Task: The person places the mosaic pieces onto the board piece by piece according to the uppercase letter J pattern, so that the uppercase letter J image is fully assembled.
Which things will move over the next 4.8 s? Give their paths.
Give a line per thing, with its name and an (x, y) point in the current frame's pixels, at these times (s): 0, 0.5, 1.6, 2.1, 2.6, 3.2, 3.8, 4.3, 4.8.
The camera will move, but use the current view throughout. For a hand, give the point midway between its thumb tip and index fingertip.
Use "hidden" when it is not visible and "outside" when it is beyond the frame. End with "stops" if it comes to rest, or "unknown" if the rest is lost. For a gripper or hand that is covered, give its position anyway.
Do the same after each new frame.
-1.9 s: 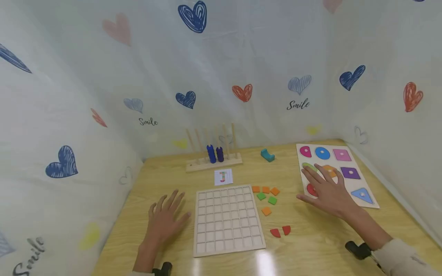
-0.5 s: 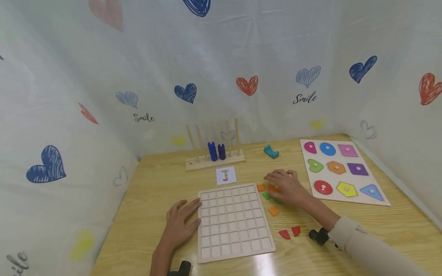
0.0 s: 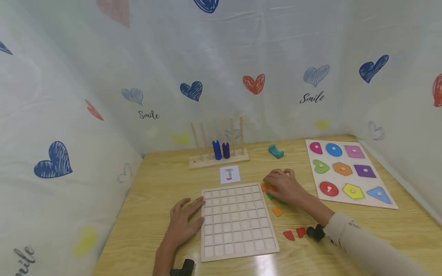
orange square mosaic tile: (264, 187) (264, 187) (258, 185) (250, 187) (242, 189) (234, 192) (228, 196) (225, 197) (224, 199)
right hand: (264, 188) (264, 189) (257, 189) (249, 192) (240, 193) (231, 197) (225, 200) (222, 201) (221, 202)

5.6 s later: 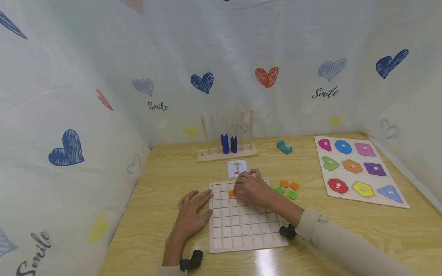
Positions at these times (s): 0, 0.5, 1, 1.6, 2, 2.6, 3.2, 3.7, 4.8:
right hand: (233, 195) (246, 193) (260, 191) (275, 190) (283, 190) (292, 187) (297, 189) (298, 189) (285, 188)

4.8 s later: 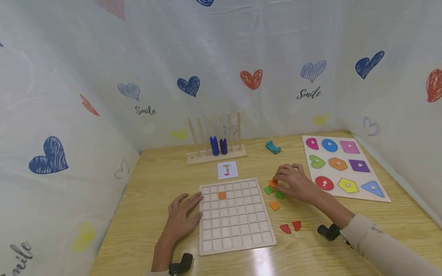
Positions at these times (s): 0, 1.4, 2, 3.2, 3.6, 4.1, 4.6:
orange square mosaic tile: (274, 183) (256, 185) (250, 187) (241, 190) (238, 192) stops
right hand: (273, 187) (255, 189) (248, 191) (239, 194) stops

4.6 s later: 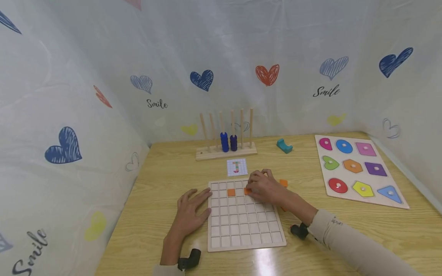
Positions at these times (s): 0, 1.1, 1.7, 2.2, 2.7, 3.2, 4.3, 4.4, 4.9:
green square mosaic tile: hidden hidden (292, 193) (292, 194) (293, 194) (293, 193) (279, 190) (277, 189) (272, 190)
right hand: (246, 195) (270, 192) (284, 194) (290, 196) (292, 197) (292, 196) (277, 193) (275, 194) (269, 193)

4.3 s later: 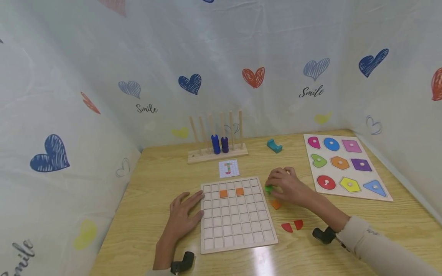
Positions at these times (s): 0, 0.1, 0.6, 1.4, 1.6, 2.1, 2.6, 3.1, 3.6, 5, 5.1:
green square mosaic tile: (269, 189) (267, 189) (262, 189) (250, 190) (247, 190) (242, 189) (238, 190) (232, 191) stops
right hand: (267, 192) (265, 193) (260, 192) (248, 193) (246, 193) (240, 193) (235, 193) (230, 194) (228, 196) (251, 192) (254, 192)

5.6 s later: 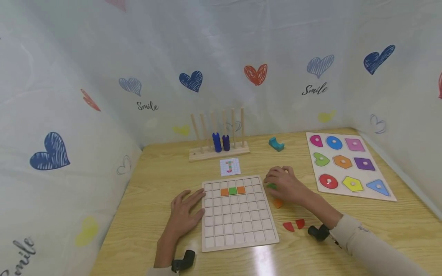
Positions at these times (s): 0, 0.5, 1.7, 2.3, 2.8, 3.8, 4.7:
orange square mosaic tile: (276, 181) (276, 181) (275, 180) (274, 181) (270, 183) (259, 188) (250, 193)
right hand: (265, 188) (273, 187) (277, 183) (275, 185) (271, 187) (259, 191) (250, 196)

